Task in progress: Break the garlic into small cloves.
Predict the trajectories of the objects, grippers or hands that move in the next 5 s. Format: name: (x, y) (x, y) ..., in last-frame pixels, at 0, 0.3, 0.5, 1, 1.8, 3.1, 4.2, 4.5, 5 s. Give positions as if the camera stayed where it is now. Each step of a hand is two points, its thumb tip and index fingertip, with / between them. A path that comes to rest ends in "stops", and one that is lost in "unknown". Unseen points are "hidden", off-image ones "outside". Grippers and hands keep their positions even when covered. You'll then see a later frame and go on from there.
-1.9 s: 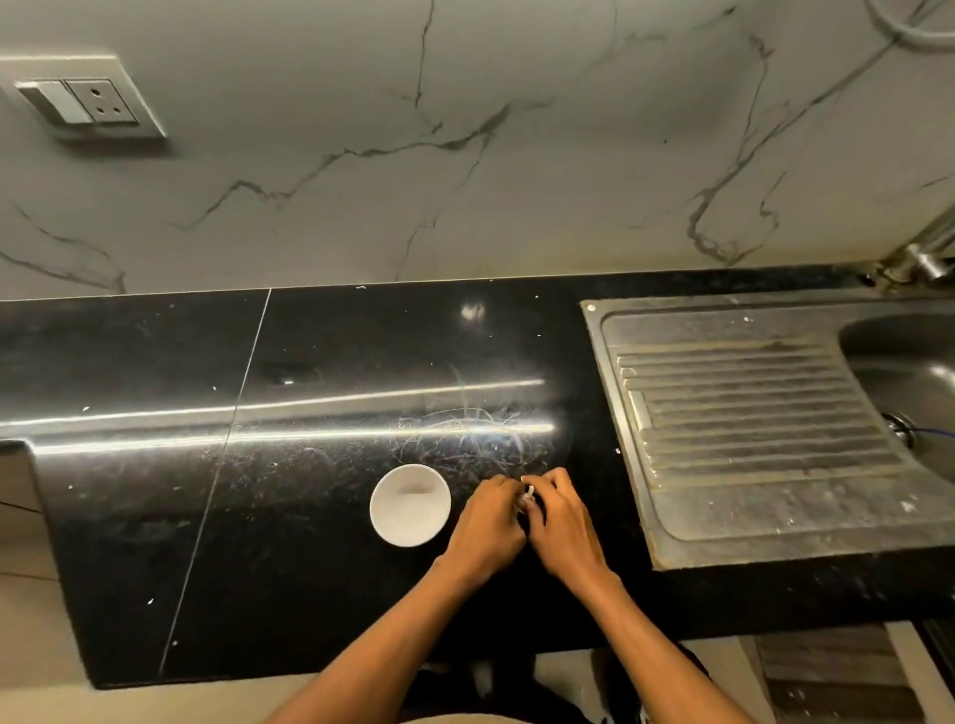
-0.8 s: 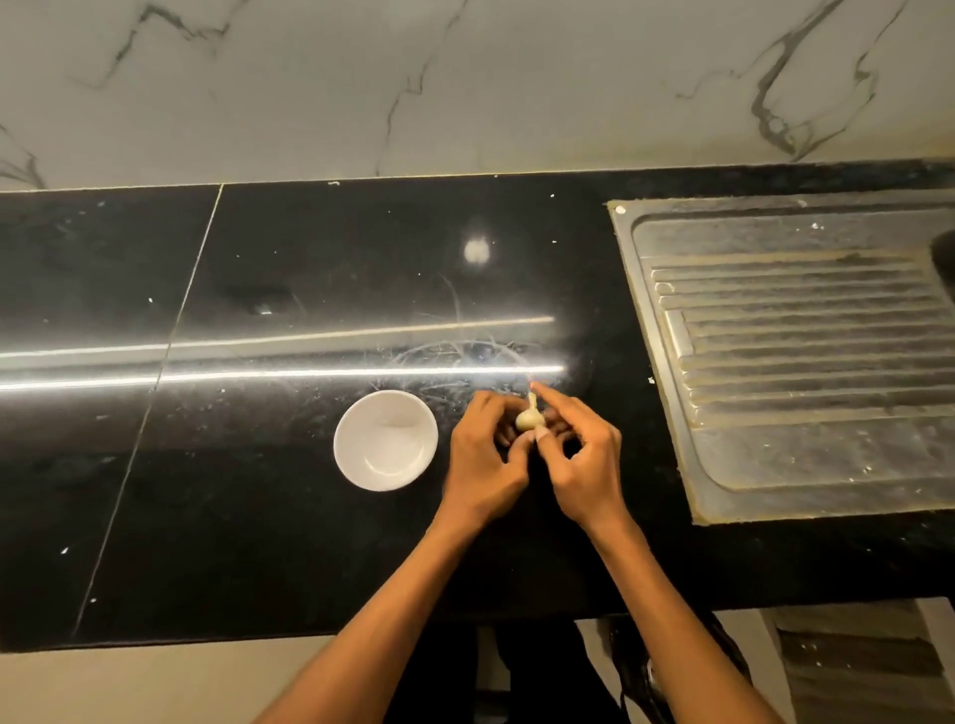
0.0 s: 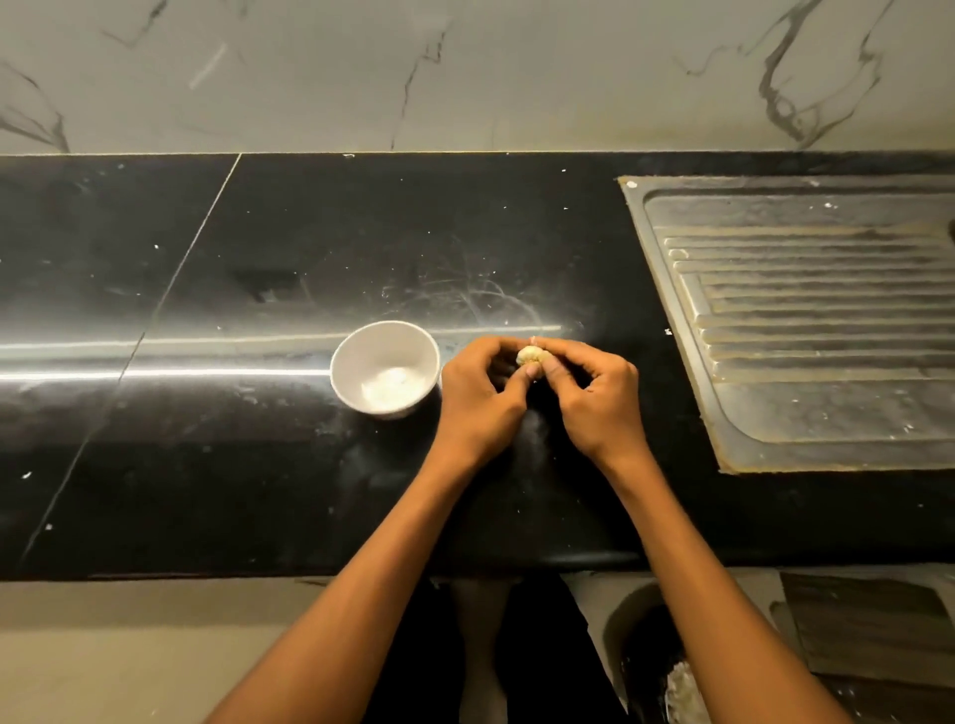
small white garlic bulb: (530, 357) (531, 360) (531, 358) (533, 351) (533, 352) (538, 350) (538, 368) (526, 363) (542, 376)
left hand: (529, 365)/(527, 351) (534, 367)/(531, 360) (534, 365)/(535, 357) (529, 360)/(526, 340) (536, 366)/(534, 340) (539, 357)/(537, 335) (548, 382)/(541, 355) (525, 362)/(529, 349) (541, 377)/(558, 360)
right hand: (544, 355)/(534, 338) (543, 355)/(534, 342) (545, 354)/(537, 337) (543, 354)/(537, 341) (535, 343)/(535, 352) (545, 356)/(542, 349) (543, 341)/(556, 360) (530, 340)/(559, 392) (552, 346)/(563, 405)

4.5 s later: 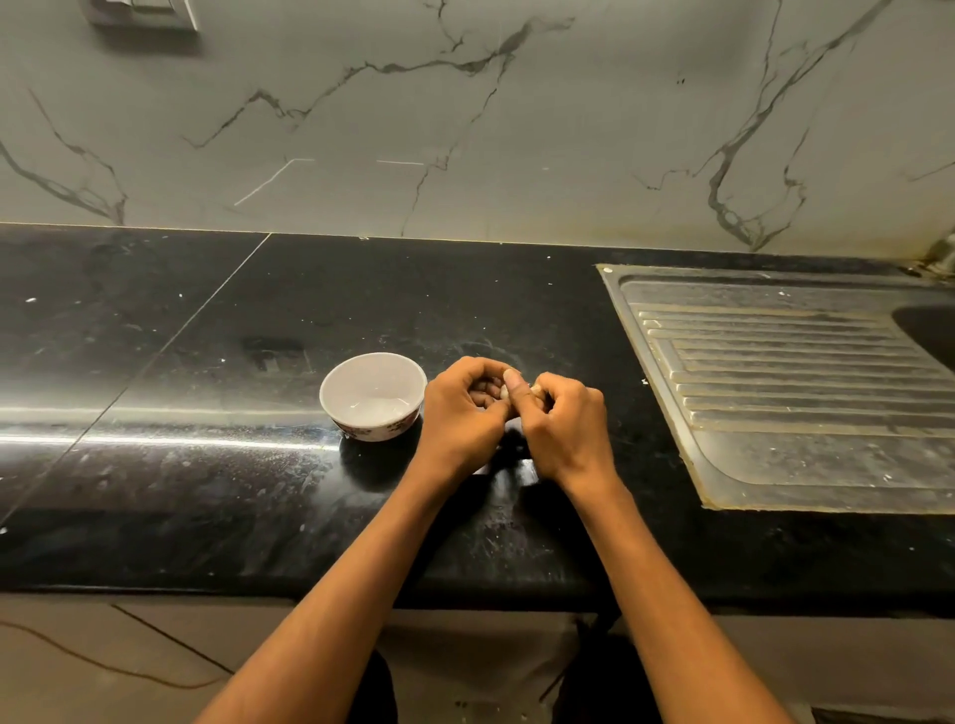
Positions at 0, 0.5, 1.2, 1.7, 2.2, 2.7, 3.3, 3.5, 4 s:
left hand: (509, 396)/(512, 382) (523, 408)/(539, 389) (510, 382)/(522, 370) (522, 404)/(514, 379) (533, 412)/(521, 386) (512, 393)/(518, 371) (510, 391)/(518, 374) (510, 392)/(514, 383) (511, 392)/(510, 387)
right hand: (513, 371)/(540, 421) (533, 376)/(543, 429) (518, 393)/(531, 389) (528, 387)/(523, 374) (534, 388)/(530, 372) (523, 389)/(527, 370) stops

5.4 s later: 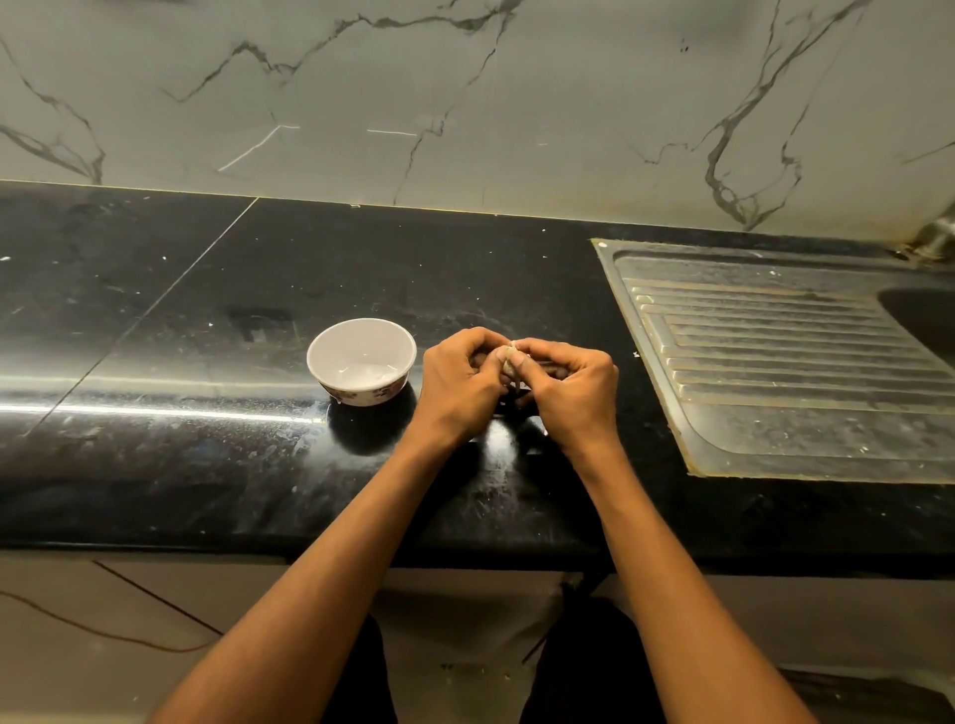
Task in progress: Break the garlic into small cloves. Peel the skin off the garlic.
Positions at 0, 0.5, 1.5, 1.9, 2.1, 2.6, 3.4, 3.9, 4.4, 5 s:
small white garlic bulb: (507, 357) (521, 365) (498, 335) (486, 329) (487, 331) (499, 342) (508, 355) (508, 361) (508, 353) (510, 365)
left hand: (498, 352)/(510, 353) (522, 372)/(523, 357) (492, 331)/(497, 325) (480, 320)/(485, 320) (479, 322)/(487, 322) (495, 334)/(505, 332) (505, 339)/(493, 349) (515, 337)/(496, 352) (528, 376)/(504, 351) (523, 389)/(510, 361)
right hand: (511, 353)/(514, 343) (532, 344)/(527, 341) (548, 357)/(541, 340) (533, 346)/(519, 319) (519, 369)/(504, 354) (536, 406)/(522, 389) (519, 347)/(512, 339) (524, 345)/(508, 351) (518, 335)/(511, 346) (518, 347)/(510, 366)

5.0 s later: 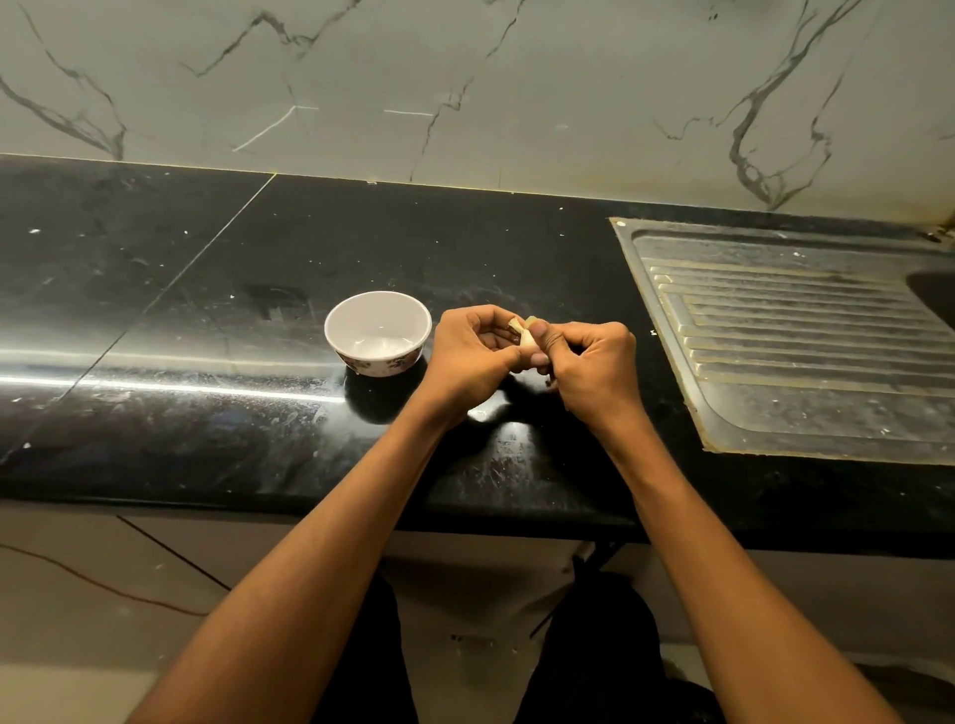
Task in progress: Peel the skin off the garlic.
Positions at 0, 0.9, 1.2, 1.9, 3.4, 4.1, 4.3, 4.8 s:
left hand: (539, 364)/(527, 335) (519, 350)/(521, 323) (520, 351)/(522, 325) (520, 358)/(534, 339) (531, 358)/(531, 326) (535, 359)/(538, 333) (532, 360)/(539, 325) (541, 349)/(546, 342)
right hand: (535, 321)/(527, 340) (550, 338)/(545, 328) (548, 338)/(542, 329) (571, 358)/(572, 352) (539, 337)/(548, 329) (549, 326)/(546, 339) (537, 323)/(547, 335) (550, 318)/(563, 341)

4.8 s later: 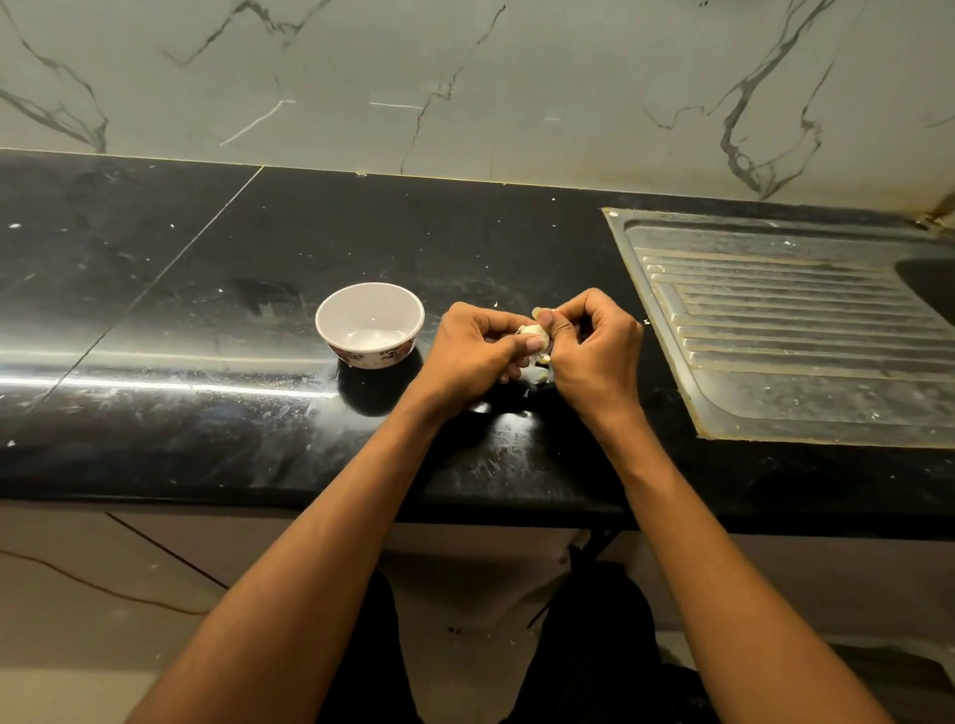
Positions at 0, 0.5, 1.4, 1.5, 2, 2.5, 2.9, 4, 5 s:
small white garlic bulb: (533, 337) (536, 336) (521, 313) (517, 314) (522, 315) (526, 316) (529, 321) (532, 327) (525, 316)
left hand: (535, 339)/(540, 332) (522, 341)/(537, 319) (523, 322)/(530, 297) (526, 325)/(528, 294) (524, 325)/(523, 310) (526, 323)/(525, 311) (525, 336)/(526, 319) (532, 335)/(530, 331) (519, 315)/(522, 319)
right hand: (543, 308)/(557, 331) (550, 303)/(548, 330) (535, 318)/(531, 291) (536, 320)/(530, 301) (538, 318)/(538, 302) (538, 317)/(536, 305) (536, 326)/(530, 311) (534, 335)/(535, 346) (534, 311)/(528, 294)

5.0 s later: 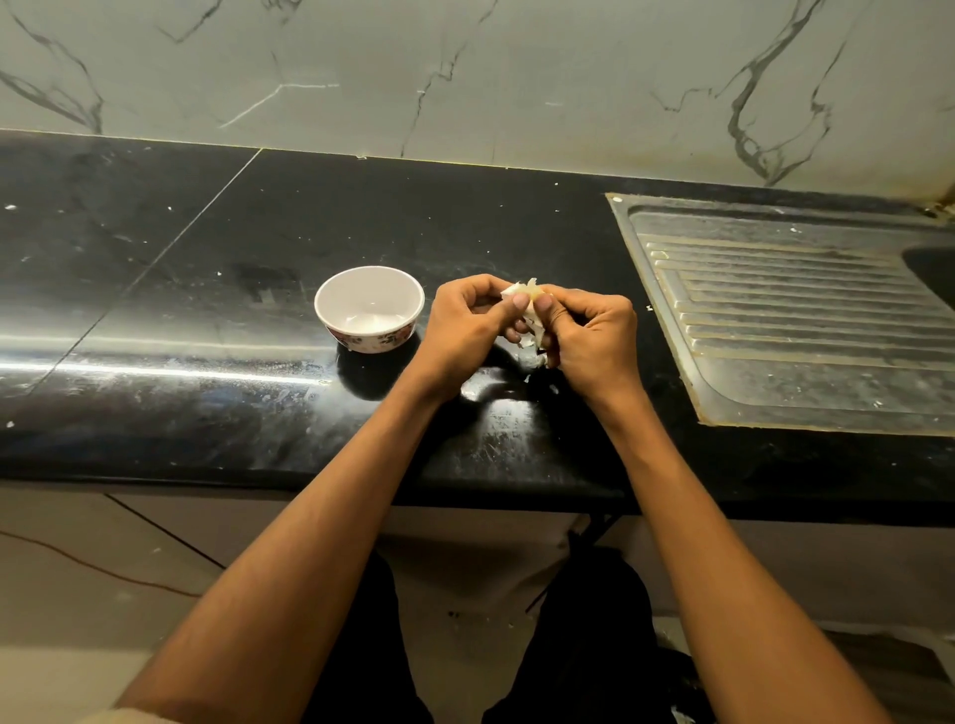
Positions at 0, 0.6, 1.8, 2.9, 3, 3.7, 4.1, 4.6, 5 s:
small white garlic bulb: (527, 300) (522, 304) (507, 296) (504, 295) (504, 293) (506, 301) (509, 302) (512, 305) (516, 309)
left hand: (520, 299)/(523, 304) (532, 322)/(528, 310) (506, 312)/(520, 288) (501, 318)/(519, 291) (500, 317)/(517, 290) (504, 321)/(523, 296) (504, 321)/(523, 297) (510, 322)/(525, 298) (533, 334)/(527, 297)
right hand: (536, 295)/(530, 278) (552, 308)/(531, 312) (571, 322)/(567, 302) (559, 375)/(540, 361) (558, 365)/(545, 351) (542, 340)/(535, 327) (574, 329)/(566, 319) (568, 333)/(552, 320) (521, 307)/(527, 289)

